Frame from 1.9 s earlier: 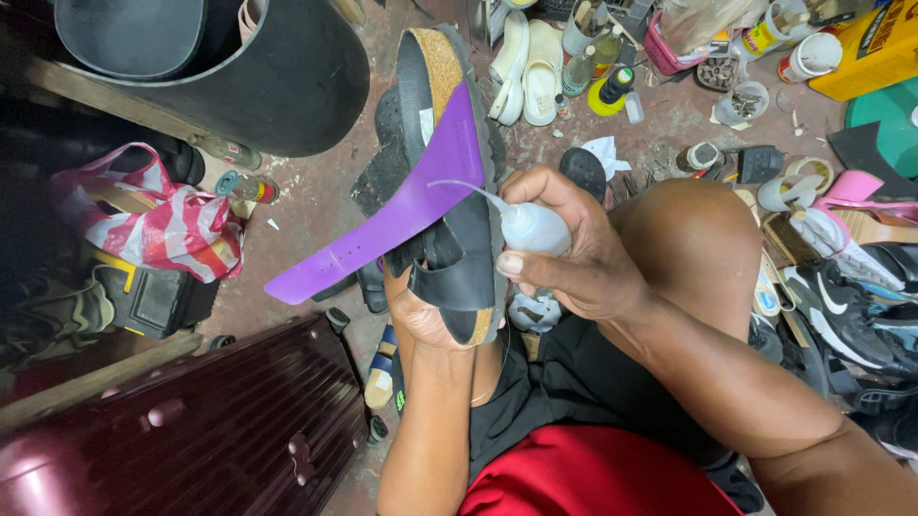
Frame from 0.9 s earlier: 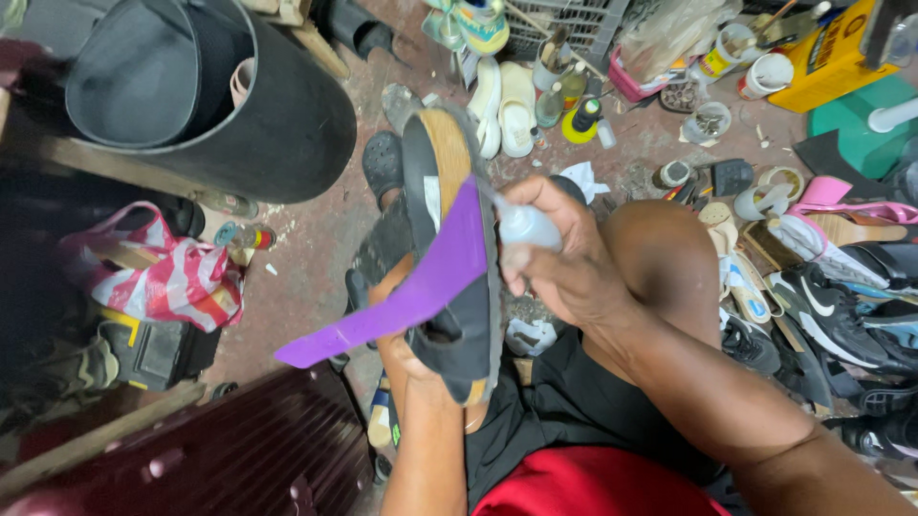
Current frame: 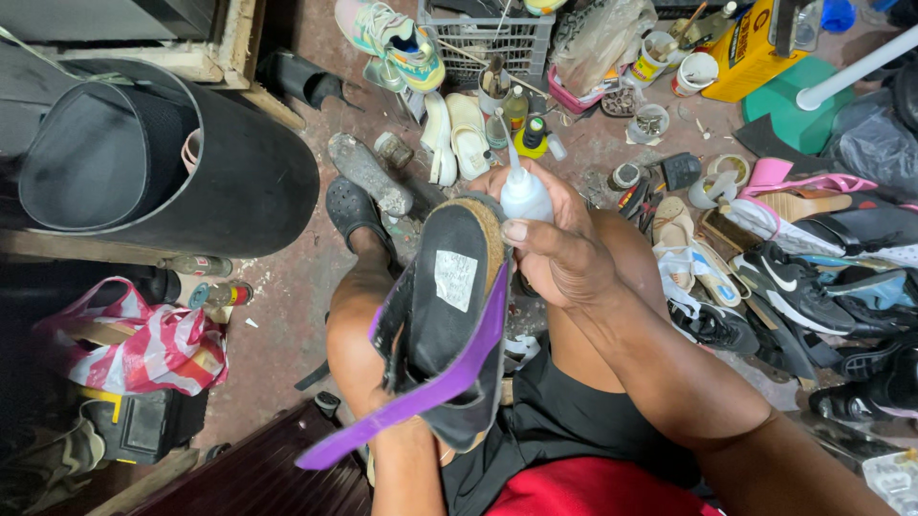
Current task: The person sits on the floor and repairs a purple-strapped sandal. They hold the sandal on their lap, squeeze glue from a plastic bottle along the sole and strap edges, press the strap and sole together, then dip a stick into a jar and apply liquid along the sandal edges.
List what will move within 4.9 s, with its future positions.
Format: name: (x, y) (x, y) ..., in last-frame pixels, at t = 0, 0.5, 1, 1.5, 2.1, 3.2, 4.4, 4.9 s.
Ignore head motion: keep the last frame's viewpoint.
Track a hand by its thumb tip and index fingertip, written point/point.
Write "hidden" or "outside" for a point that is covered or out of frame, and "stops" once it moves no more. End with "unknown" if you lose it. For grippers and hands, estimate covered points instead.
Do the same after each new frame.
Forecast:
purple-strapped sandal: (453, 322) (483, 306) (488, 334) (486, 338) (490, 317) (265, 324) hidden (270, 333)
plastic glue squeeze bottle: (525, 198) (549, 178) (534, 218) (521, 242) (563, 170) (644, 206) (712, 202) (712, 202)
left hand: (402, 339)/(409, 283) (469, 384)/(449, 311) (424, 298)/(442, 278) (439, 300)/(449, 297) (437, 323)/(473, 268) (248, 312)/(244, 290) (401, 202)/(388, 202) (407, 199)/(390, 197)
right hand: (515, 231)/(497, 192) (527, 214)/(528, 167) (515, 276)/(500, 214) (488, 304)/(482, 241) (521, 227)/(512, 170) (632, 194)/(630, 185) (595, 280)/(605, 284) (627, 329)/(636, 324)

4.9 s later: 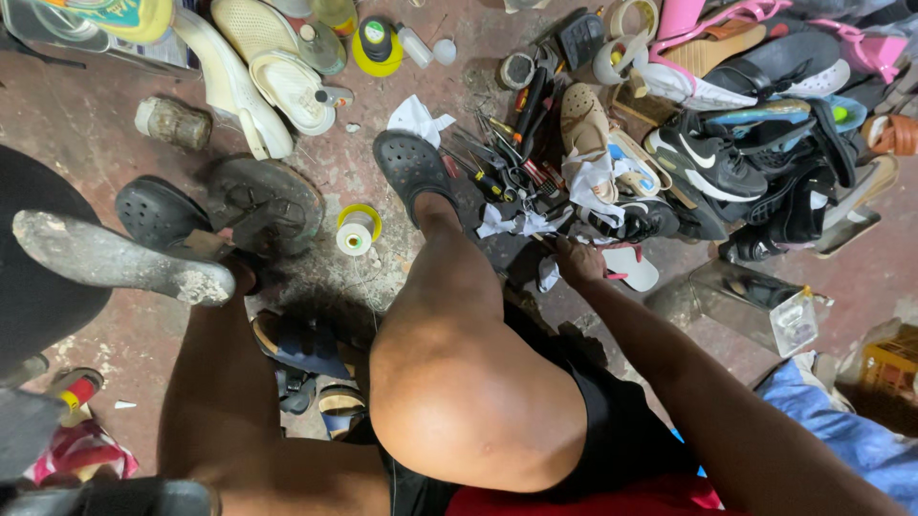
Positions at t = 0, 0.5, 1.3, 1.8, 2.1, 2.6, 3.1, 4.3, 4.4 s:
purple-strapped sandal: (100, 497) (124, 491) (127, 491) outside (40, 416) (23, 501) (248, 493) outside outside
glass jar of amber liquid: (506, 73) (506, 73) (506, 73) (476, 81) (504, 98) (529, 201) (439, 452) outside (301, 515)
small whitish jar lid: (518, 70) (518, 70) (518, 70) (493, 76) (516, 91) (585, 187) (461, 469) (521, 99) (506, 124)
wooden applicator stick: hidden hidden (565, 175) (498, 55) (528, 62) (661, 133) (478, 389) (553, 65) (511, 90)
white cloth rag: (516, 222) (543, 232) (520, 222) stops
left hand: (204, 204)/(180, 202) (205, 199)/(176, 198) (213, 189)/(176, 190) outside outside outside outside/(269, 504) (402, 501)/(307, 437) (390, 473)/(289, 438)
right hand: (544, 242)/(551, 231) (554, 245)/(553, 233) (535, 179)/(538, 183) (465, 78)/(484, 18) (490, 87)/(526, 46) (590, 173)/(591, 110) (466, 422)/(458, 332) (512, 119)/(515, 58) (475, 126)/(497, 81)

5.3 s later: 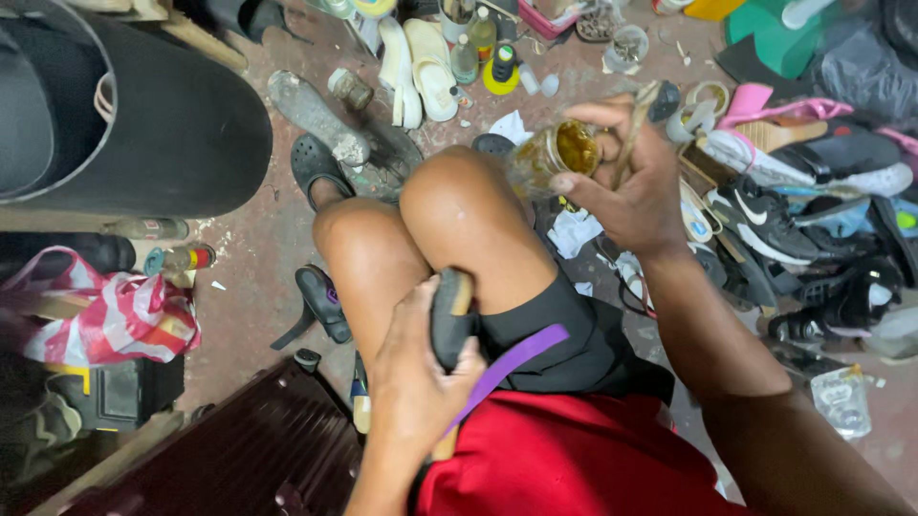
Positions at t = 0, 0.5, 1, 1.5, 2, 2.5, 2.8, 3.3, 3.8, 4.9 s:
purple-strapped sandal: (453, 344) (385, 367) (362, 340) (348, 346) (353, 345) (311, 368) (328, 359) (331, 353) (312, 358) (331, 346)
glass jar of amber liquid: (554, 158) (446, 227) (404, 241) (383, 265) stops
wooden applicator stick: (633, 132) (473, 211) (409, 231) (393, 250) (380, 297) (352, 327) (355, 312) (346, 301) (406, 293) (437, 213)
left hand: (468, 344)/(424, 270) (339, 346)/(359, 288) (308, 306)/(323, 267) (278, 318)/(290, 264) (310, 314)/(319, 267) (315, 388)/(217, 320) (321, 349)/(255, 294) (315, 333)/(260, 284) (297, 334)/(236, 289) (314, 322)/(251, 284)
right hand: (554, 180)/(570, 115) (451, 263)/(442, 188) (415, 273)/(393, 210) (406, 298)/(371, 227) (382, 331)/(363, 287) (353, 353)/(331, 296) (360, 330)/(347, 291) (353, 315)/(348, 295) (399, 298)/(391, 291) (393, 244)/(404, 240)

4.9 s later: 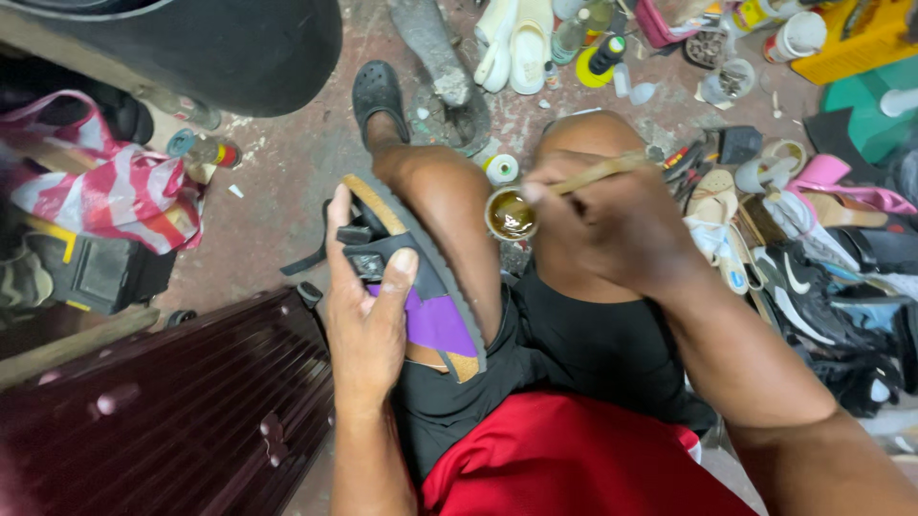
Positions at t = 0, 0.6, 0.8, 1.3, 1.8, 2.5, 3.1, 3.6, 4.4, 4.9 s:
wooden applicator stick: (595, 175) (715, 229) (683, 251) (640, 274) (612, 237) (539, 152) (588, 171) (629, 238) (514, 148) (646, 214)
left hand: (408, 253)/(342, 192) (418, 250)/(352, 183) (422, 248)/(352, 180) (429, 252)/(351, 185) (431, 253)/(355, 186) (435, 260)/(381, 196) (430, 276)/(373, 213) (428, 276)/(376, 213) (444, 286)/(385, 208) (431, 284)/(382, 213)
right hand: (534, 194)/(539, 194) (865, 207)/(807, 209) (709, 251)/(693, 248) (533, 276)/(546, 270) (494, 273)/(494, 266) (452, 228)/(478, 230) (458, 240)/(471, 235) (481, 260)/(468, 242) (449, 228)/(466, 230) (578, 211)/(582, 204)

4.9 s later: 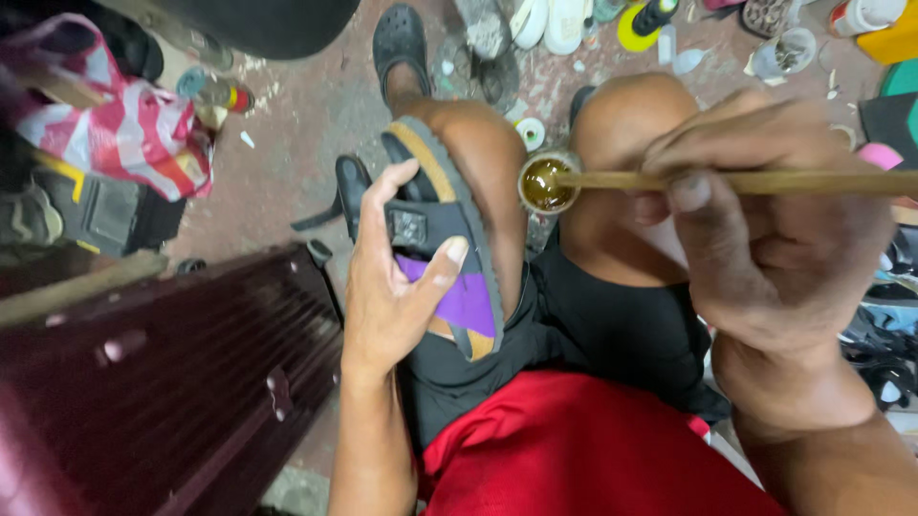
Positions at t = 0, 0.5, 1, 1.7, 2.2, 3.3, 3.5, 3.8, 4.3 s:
wooden applicator stick: (732, 182) (723, 110) (697, 214) (739, 229) (691, 243) (628, 106) (696, 204) (694, 199) (626, 106)
left hand: (458, 247)/(409, 166) (453, 243)/(411, 164) (459, 238)/(407, 163) (458, 240)/(405, 165) (461, 238)/(406, 164) (474, 243)/(419, 159) (468, 241)/(416, 162) (467, 240)/(416, 162) (478, 242)/(423, 159)
right hand: (648, 173)/(652, 166) (591, 171)/(587, 166) (569, 217)/(578, 216) (762, 208)/(731, 200) (536, 236)/(547, 227) (508, 177)/(523, 184) (555, 201)/(562, 200) (535, 219)/(546, 220) (505, 177)/(520, 182)

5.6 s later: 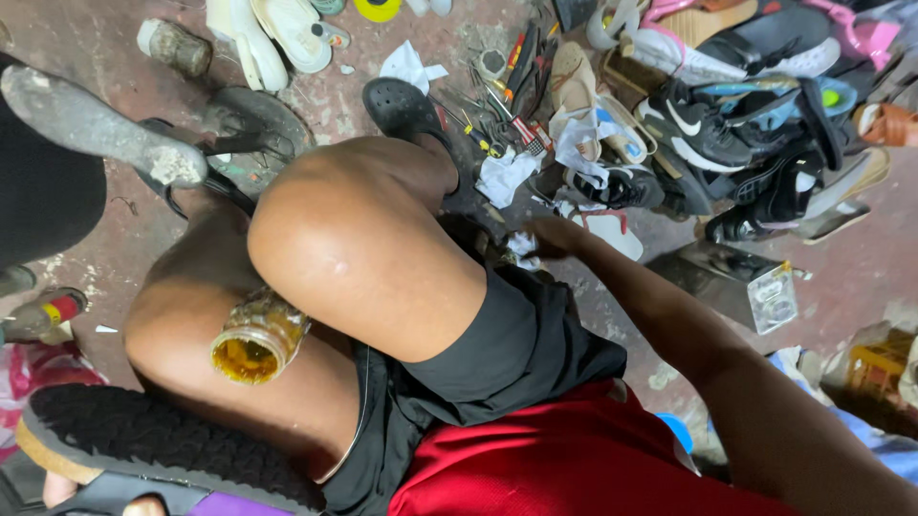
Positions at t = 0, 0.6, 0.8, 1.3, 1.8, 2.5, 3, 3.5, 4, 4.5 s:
purple-strapped sandal: (165, 459) (193, 460) (183, 459) (181, 459) (166, 473) (173, 465) stops
white cloth rag: (506, 175) (506, 175) (514, 189) (521, 227) (306, 290) (335, 315) (344, 341) (382, 319) (357, 335) (451, 328)
left hand: (159, 438)/(101, 404) (176, 483)/(103, 428) (168, 479)/(97, 414) (175, 466)/(93, 404) (176, 466)/(61, 424) (179, 458)/(73, 418) (171, 462)/(75, 416) (175, 478)/(90, 417) (188, 473)/(85, 423) (169, 485)/(97, 410)
right hand: (509, 240)/(499, 218) (476, 198)/(483, 194) (496, 199)/(502, 200) (485, 266)/(477, 267) (261, 418)/(162, 440) (318, 422)/(221, 434) (336, 430)/(234, 446) (272, 449)/(240, 455) (300, 456)/(220, 473) (384, 435)/(344, 438)

